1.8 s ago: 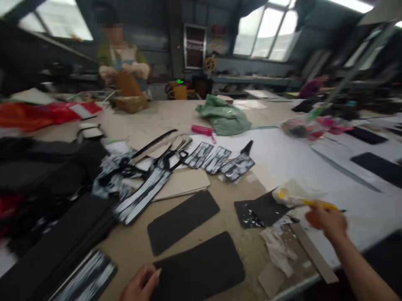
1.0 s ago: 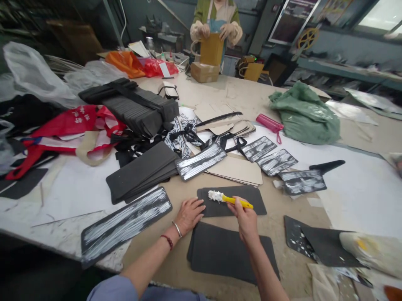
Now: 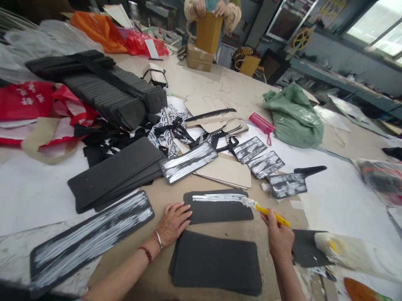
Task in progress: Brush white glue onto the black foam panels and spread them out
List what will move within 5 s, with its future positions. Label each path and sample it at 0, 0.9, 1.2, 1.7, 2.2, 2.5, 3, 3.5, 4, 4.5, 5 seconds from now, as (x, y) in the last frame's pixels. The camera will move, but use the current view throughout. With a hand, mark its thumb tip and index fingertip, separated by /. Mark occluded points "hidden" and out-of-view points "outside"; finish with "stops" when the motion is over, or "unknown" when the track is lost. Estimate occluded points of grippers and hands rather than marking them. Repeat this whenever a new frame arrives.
yellow-handled glue brush: (265, 212) (269, 224) (274, 222) (258, 211) (234, 207) (204, 211) (199, 218) (209, 222) (223, 217) (244, 230) (250, 227)
left hand: (189, 219)/(193, 213) (186, 218)/(192, 214) (186, 218)/(192, 214) (186, 218)/(192, 214) (187, 218)/(192, 213) (186, 218)/(192, 213) (186, 219)/(192, 213) (186, 219)/(191, 215) (191, 219)/(192, 214) (193, 219)/(192, 214) (188, 210)/(191, 203)
right hand: (269, 212)/(267, 212) (273, 225)/(271, 224) (277, 223)/(275, 220) (255, 217)/(253, 211) (236, 210)/(231, 204) (208, 219)/(200, 212) (201, 220)/(192, 213) (214, 226)/(211, 220) (231, 219)/(227, 215) (243, 238)/(241, 231) (251, 233)/(249, 225)

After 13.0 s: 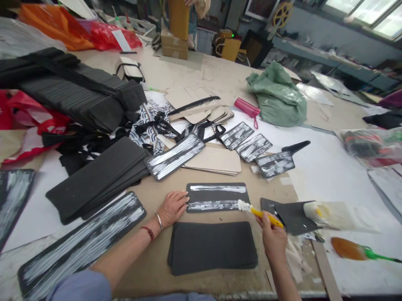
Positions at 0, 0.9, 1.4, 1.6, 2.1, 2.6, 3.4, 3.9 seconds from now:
yellow-handled glue brush: (259, 214) (235, 205) (205, 196) (205, 193) (210, 203) (240, 204) (240, 203) (263, 195)
right hand: (264, 213)/(261, 213) (228, 214)/(225, 207) (210, 196)/(208, 194) (209, 194)/(208, 192) (214, 203)/(214, 200) (243, 205)/(242, 204) (244, 202)/(239, 200) (267, 194)/(262, 195)

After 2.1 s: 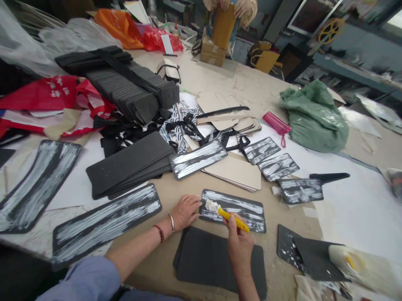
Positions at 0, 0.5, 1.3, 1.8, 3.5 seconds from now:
yellow-handled glue brush: (227, 216) (258, 226) (259, 225) (286, 223) hidden
black foam panel: (232, 211) (231, 209) (236, 213) (232, 214) (89, 152)
left hand: (199, 214)/(202, 205) (198, 209)/(202, 204) (207, 210)/(204, 213) (204, 210)/(200, 208) (61, 179)/(65, 181)
right hand: (233, 218)/(230, 214) (263, 228)/(260, 226) (265, 226)/(257, 221) (291, 224)/(283, 222) unknown

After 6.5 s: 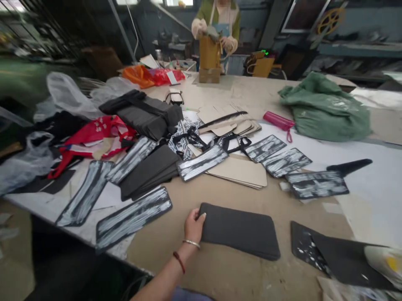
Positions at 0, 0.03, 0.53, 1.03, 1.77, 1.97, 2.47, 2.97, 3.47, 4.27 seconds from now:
yellow-handled glue brush: hidden hidden (225, 219) (292, 241) (253, 249) (249, 250) (239, 254) (212, 235) (239, 226) (297, 259)
left hand: (206, 212)/(203, 210) (205, 212)/(202, 210) (203, 237)/(207, 229) (203, 236)/(208, 229) (201, 223)/(206, 219) (202, 238)/(206, 227) (198, 235)/(204, 230) (197, 236)/(198, 238) (199, 236)/(198, 239) (199, 234)/(199, 226)

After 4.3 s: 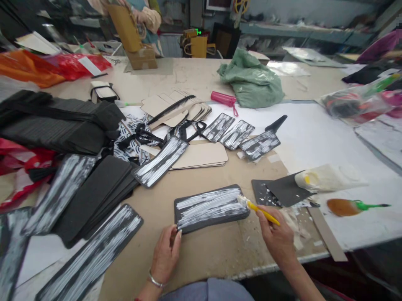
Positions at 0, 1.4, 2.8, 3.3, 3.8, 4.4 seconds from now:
yellow-handled glue brush: (258, 210) (274, 227) (325, 179) (307, 191) (281, 208) (208, 211)
black foam panel: (212, 208) (211, 209) (213, 170) stops
black foam panel: hidden hidden (215, 209) (216, 212) (213, 215) (210, 215)
left hand: (179, 233)/(178, 225) (185, 224)/(183, 225) (207, 231)/(207, 201) (208, 242)/(209, 202) (184, 236)/(186, 225) (184, 244)/(187, 233)
right hand: (260, 214)/(257, 209) (279, 228)/(274, 226) (325, 177)/(322, 178) unknown

